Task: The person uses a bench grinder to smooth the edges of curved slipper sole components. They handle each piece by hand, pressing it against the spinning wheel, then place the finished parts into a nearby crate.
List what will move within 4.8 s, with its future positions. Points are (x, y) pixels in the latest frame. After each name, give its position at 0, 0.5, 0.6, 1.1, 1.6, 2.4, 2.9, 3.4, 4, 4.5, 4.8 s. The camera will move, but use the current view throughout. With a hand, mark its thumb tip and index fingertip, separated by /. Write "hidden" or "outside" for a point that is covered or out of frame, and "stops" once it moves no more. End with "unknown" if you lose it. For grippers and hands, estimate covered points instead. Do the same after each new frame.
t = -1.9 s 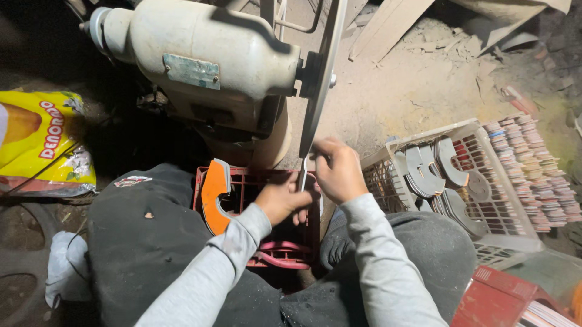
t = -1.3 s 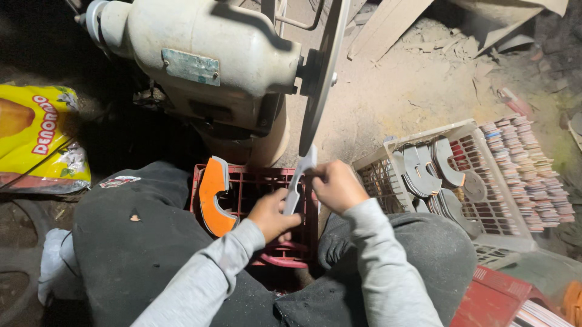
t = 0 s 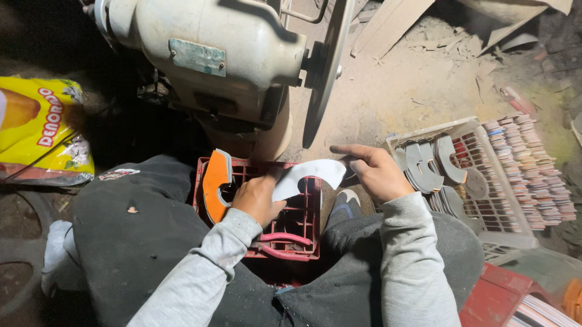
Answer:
gray curved sole piece: (309, 169) (328, 170) (324, 161) (314, 156) (310, 169) (314, 155) (307, 183) (288, 196) (286, 197) (316, 211) (316, 211)
orange curved sole piece: (212, 186) (212, 186) (212, 186) (212, 186) (212, 186) (212, 186) (212, 186) (214, 183) (212, 186) (293, 188) (317, 161)
left hand: (282, 202)/(273, 186) (303, 204)/(290, 177) (320, 211)/(305, 174) (313, 179)/(314, 172) (304, 214)/(305, 193) (312, 180)/(314, 172) (285, 223)/(282, 200) (236, 175)/(214, 150) (222, 172)/(207, 143) (278, 194)/(261, 173) (311, 200)/(310, 188)
right hand: (349, 166)/(331, 153) (331, 174)/(339, 174) (324, 170)/(334, 170) (324, 144)/(315, 125) (320, 172)/(308, 152) (317, 146)/(312, 123) (315, 205)/(309, 194) (296, 198)/(294, 187) (284, 196)/(289, 183) (319, 176)/(322, 177) (335, 137)/(326, 131)

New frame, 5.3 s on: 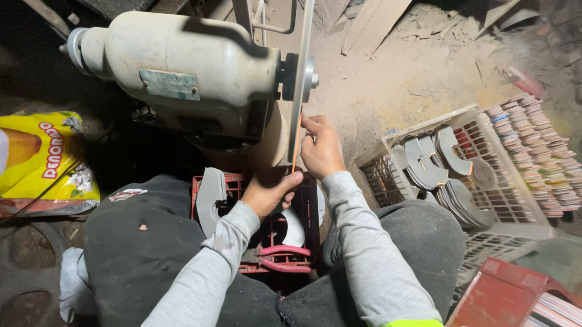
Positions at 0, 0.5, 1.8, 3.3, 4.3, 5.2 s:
orange curved sole piece: (296, 154) (304, 185) (306, 177) (301, 181) (296, 184) (292, 176)
left hand: (300, 176)/(299, 179) (287, 211)/(284, 186) (296, 213)/(291, 195) (308, 224)/(294, 187) (305, 225)/(289, 193) (306, 214)/(292, 187)
right hand: (311, 135)/(300, 114) (331, 172)/(313, 166) (329, 167)/(316, 158) (322, 161)/(318, 161) (323, 180)/(305, 176) (312, 173)/(302, 175)

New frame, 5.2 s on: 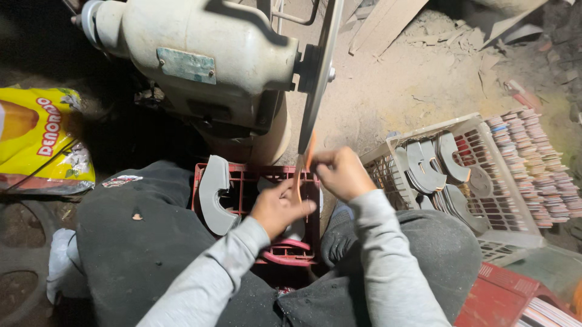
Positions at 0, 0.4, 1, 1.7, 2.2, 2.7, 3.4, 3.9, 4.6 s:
orange curved sole piece: (302, 166) (300, 166) (295, 169) (299, 164) (300, 188) (326, 166) (303, 161) (311, 180) (310, 161)
left hand: (313, 205)/(299, 178) (311, 182)/(312, 183) (301, 212)/(276, 192) (306, 177)/(304, 183) (286, 221)/(286, 184) (320, 204)/(310, 180) (309, 178)/(312, 177) (295, 207)/(292, 183) (313, 185)/(316, 176)
right hand: (321, 165)/(310, 166) (317, 148)/(310, 141) (328, 177)/(315, 174) (315, 150)/(305, 139) (331, 178)/(328, 167) (323, 171)/(336, 165) (321, 145)/(312, 128) (336, 180)/(321, 170) (325, 148)/(319, 124)

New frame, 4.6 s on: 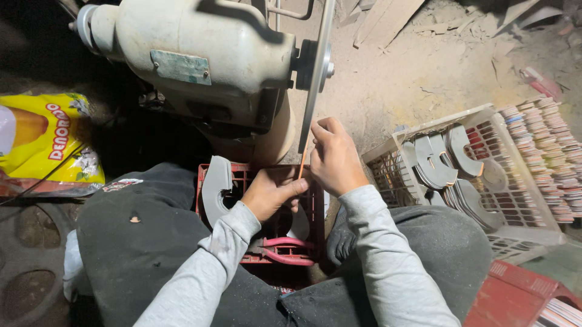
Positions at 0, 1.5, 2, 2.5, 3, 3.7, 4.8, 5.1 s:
orange curved sole piece: (302, 163) (297, 175) (294, 171) (297, 179) (296, 162) (302, 173) (302, 183) (306, 164)
left hand: (306, 187)/(310, 178) (302, 204)/(304, 184) (299, 190)/(302, 177) (291, 216)/(289, 190) (303, 179)/(297, 182) (283, 210)/(277, 181) (304, 225)/(287, 192) (312, 201)/(309, 183)
right hand: (317, 150)/(309, 125) (320, 163)/(305, 145) (313, 147)/(301, 130) (319, 174)/(304, 163) (314, 140)/(304, 119) (329, 179)/(312, 165) (327, 192)/(320, 172) (329, 144)/(317, 142)

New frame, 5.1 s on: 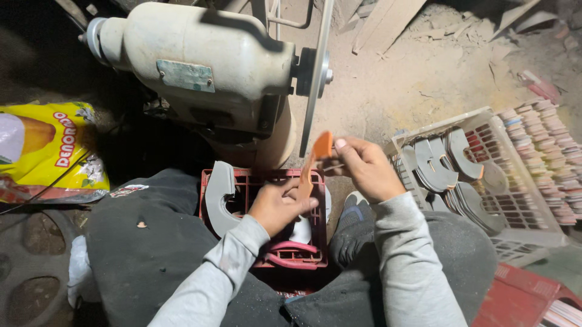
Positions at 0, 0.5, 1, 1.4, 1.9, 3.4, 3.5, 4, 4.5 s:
orange curved sole piece: (309, 166) (300, 153) (302, 163) (301, 171) (302, 168) (305, 165) (299, 173) (301, 180) (320, 174)
left hand: (315, 203)/(312, 185) (302, 186)/(306, 180) (306, 199)/(304, 185) (303, 199)/(307, 195) (307, 182)/(307, 184) (307, 205)/(307, 188) (305, 191)/(308, 185) (283, 216)/(276, 186) (302, 211)/(285, 180)
right hand: (332, 147)/(320, 145) (321, 157)/(304, 134) (325, 162)/(307, 150) (318, 161)/(305, 148) (323, 148)/(309, 130) (325, 163)/(311, 152) (320, 155)/(307, 142) (333, 171)/(315, 167) (325, 178)/(333, 173)

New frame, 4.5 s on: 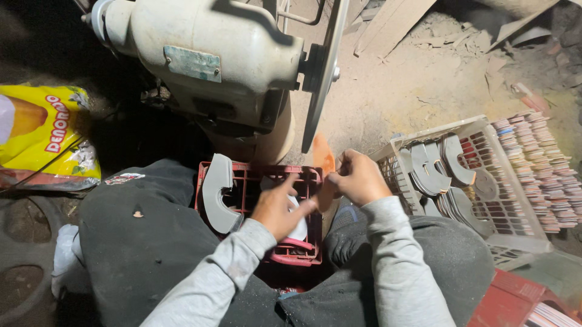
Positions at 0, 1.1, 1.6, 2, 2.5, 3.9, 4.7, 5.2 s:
orange curved sole piece: (326, 169) (319, 166) (309, 166) (312, 177) (306, 206) stops
gray curved sole piece: (212, 192) (212, 192) (212, 192) (212, 192) (212, 192) (220, 183) (316, 177) (314, 139)
left hand: (307, 205)/(291, 174) (300, 210)/(301, 185) (300, 210)/(301, 187) (296, 220)/(296, 189) (252, 179)/(245, 161) (213, 201)/(216, 197) (303, 207)/(293, 173) (313, 172)/(312, 164)
right hand: (332, 173)/(340, 169) (333, 170)/(322, 152) (326, 173)/(312, 149) (324, 177)/(321, 166) (308, 187)/(306, 176) (311, 189)/(314, 176) (334, 151)/(333, 156) (331, 130)/(320, 111)

